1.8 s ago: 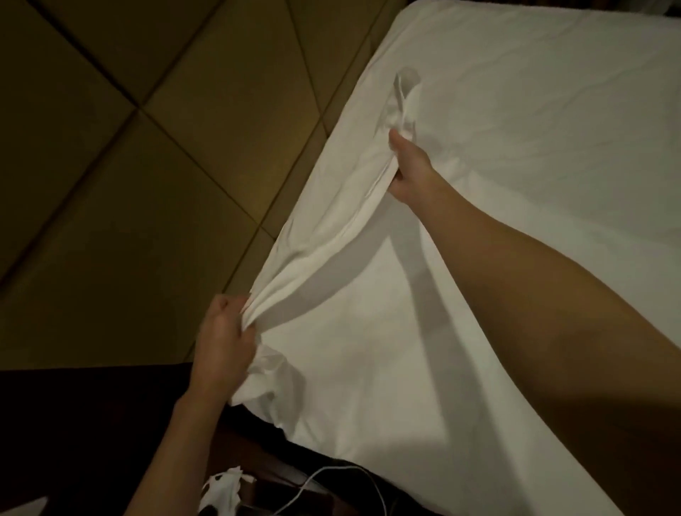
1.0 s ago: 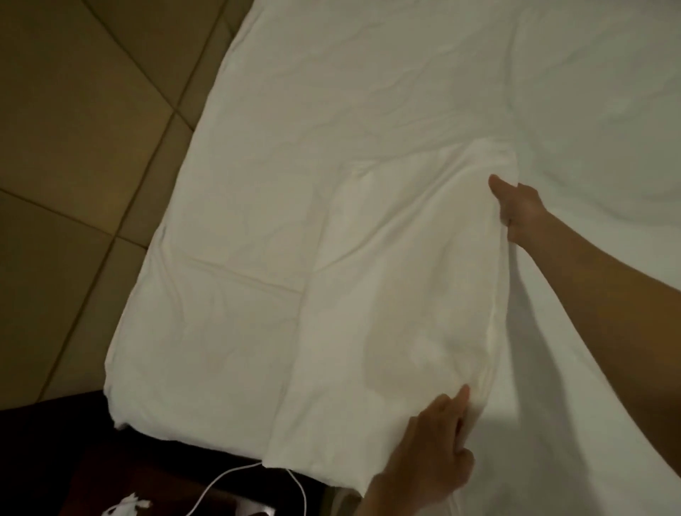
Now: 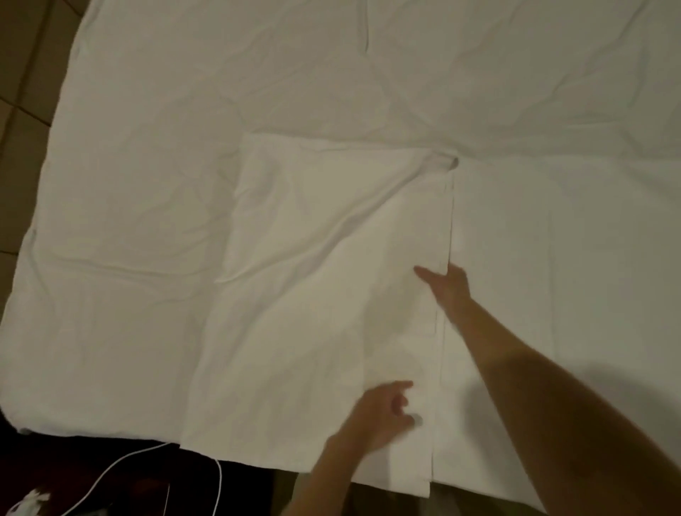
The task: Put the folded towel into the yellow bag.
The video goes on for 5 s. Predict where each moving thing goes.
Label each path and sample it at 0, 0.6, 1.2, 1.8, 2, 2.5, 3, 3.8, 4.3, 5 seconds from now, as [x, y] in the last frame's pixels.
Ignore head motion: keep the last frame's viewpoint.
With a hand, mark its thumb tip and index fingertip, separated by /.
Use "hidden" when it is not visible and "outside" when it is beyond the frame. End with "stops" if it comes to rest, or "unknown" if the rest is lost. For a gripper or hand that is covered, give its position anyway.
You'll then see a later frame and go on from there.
large white cloth: [447, 314] [393, 320] [371, 297] [364, 282] [375, 287] [367, 300] [347, 296] [372, 312] [427, 317] outside
left hand: [415, 416]/[412, 379] [243, 230]/[227, 213] [251, 157]/[244, 159] [249, 138]/[245, 135] [250, 143]/[248, 142] [234, 208]/[234, 212] [217, 266]/[218, 262] [232, 296]/[235, 275] [310, 310]/[320, 266] outside
right hand: [410, 267]/[424, 272] [383, 229]/[398, 210] [332, 195]/[340, 189] [240, 234]/[251, 211] [223, 318]/[222, 291] [223, 424]/[245, 395] [233, 426]/[227, 439] [196, 329]/[202, 339] [289, 201]/[298, 186] outside

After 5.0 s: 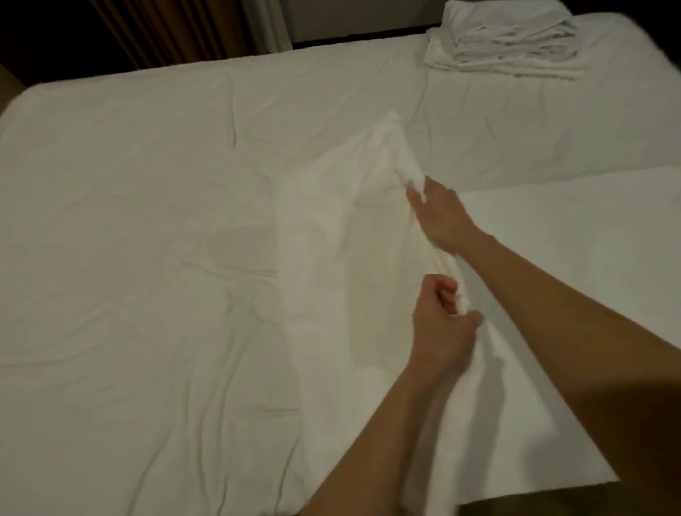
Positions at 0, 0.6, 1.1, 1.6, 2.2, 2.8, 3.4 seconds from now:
large white cloth: [468, 309] [459, 323] [476, 329] [472, 328] [465, 305] [462, 320] [472, 328]
left hand: [479, 321]/[460, 296] [334, 357]/[301, 345] [341, 378]/[317, 366] [333, 314]/[327, 320] [331, 201]/[318, 212] [348, 311]/[329, 322] [367, 428]/[338, 426]
right hand: [410, 185]/[411, 183] [470, 312]/[486, 315] [536, 364]/[544, 370] [524, 286]/[529, 316] [490, 192]/[500, 203] [500, 273]/[513, 292] [529, 434]/[545, 432]

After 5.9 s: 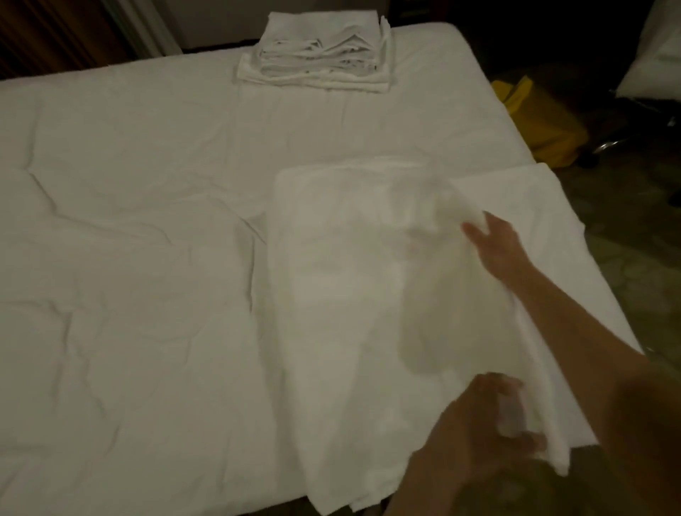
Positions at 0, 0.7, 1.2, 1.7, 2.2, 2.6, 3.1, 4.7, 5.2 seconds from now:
large white cloth: [426, 303] [432, 318] [441, 321] [442, 317] [426, 306] [426, 296] [434, 309] hidden [353, 349]
left hand: [534, 442]/[518, 390] [341, 403]/[329, 398] [331, 445]/[327, 420] [310, 315]/[304, 321] [311, 222]/[295, 246] [305, 233]/[292, 240] [327, 375]/[314, 382] unknown
right hand: [459, 224]/[465, 220] [511, 356]/[535, 362] [519, 379]/[532, 395] [516, 407]/[530, 408] [436, 192]/[453, 205] [445, 191]/[460, 185] [486, 315]/[502, 334] unknown

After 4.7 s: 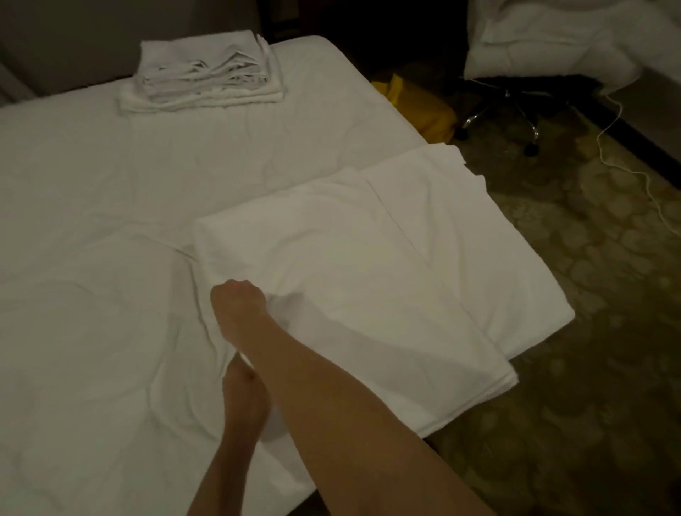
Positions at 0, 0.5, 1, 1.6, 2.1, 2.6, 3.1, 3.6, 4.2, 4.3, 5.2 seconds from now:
large white cloth: hidden [323, 320] [433, 242] [451, 278] [440, 271] [430, 281] [430, 281] [420, 267] [417, 253] [421, 236] [368, 172]

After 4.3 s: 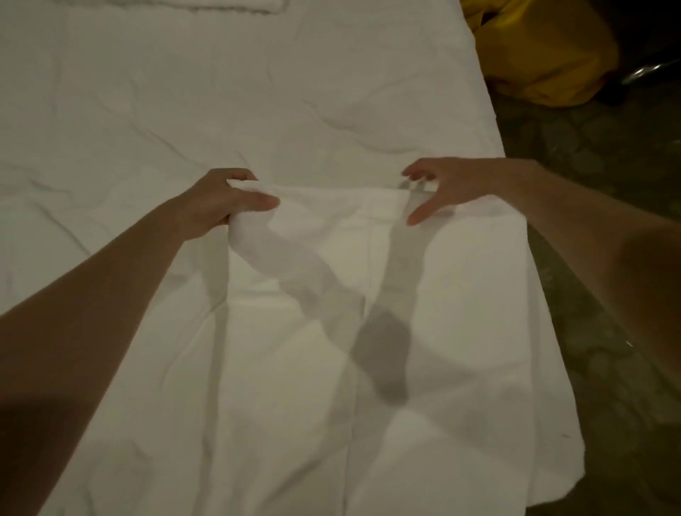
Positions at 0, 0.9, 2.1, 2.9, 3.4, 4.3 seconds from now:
large white cloth: [375, 356] [254, 281] [280, 342] [236, 369] [225, 383] hidden
left hand: [285, 207]/[266, 196] outside [151, 275]/[135, 276] [192, 278]/[227, 290] [176, 276]/[173, 267] unknown
right hand: [404, 221]/[401, 176] [266, 57]/[284, 8] [305, 236]/[322, 221] [232, 322]/[255, 305] [234, 443]/[263, 317] unknown

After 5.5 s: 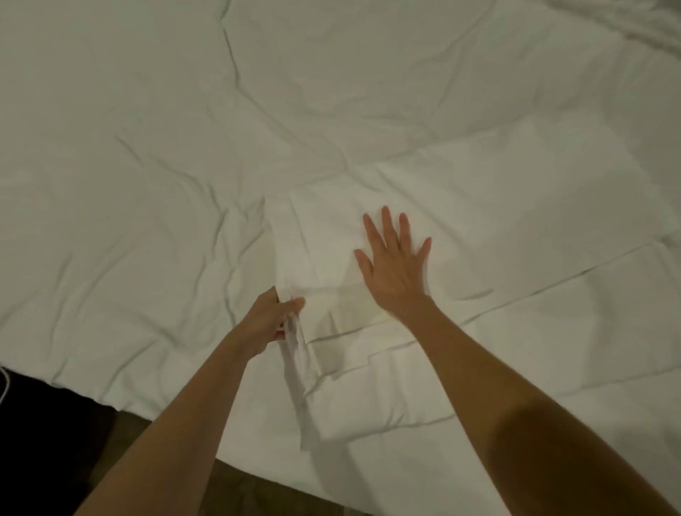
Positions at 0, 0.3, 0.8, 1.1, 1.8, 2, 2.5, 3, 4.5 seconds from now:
large white cloth: [468, 271] [468, 268] [454, 273] [472, 269] [484, 279] [463, 277] [474, 274] [663, 244] [553, 250]
left hand: [303, 303]/[304, 299] [303, 238]/[300, 236] [309, 261]/[270, 255] [311, 295]/[302, 296] [322, 341]/[313, 348] [308, 344]/[287, 344] [337, 298]/[303, 272] outside/[676, 155] [511, 164]/[508, 134]
right hand: [361, 252]/[368, 223] [377, 268]/[381, 236] [619, 225]/[610, 244] [638, 201]/[637, 206] [667, 252]/[679, 265] [645, 283]/[662, 283] [405, 296]/[413, 270] [667, 160]/[646, 171] [520, 159]/[522, 128]

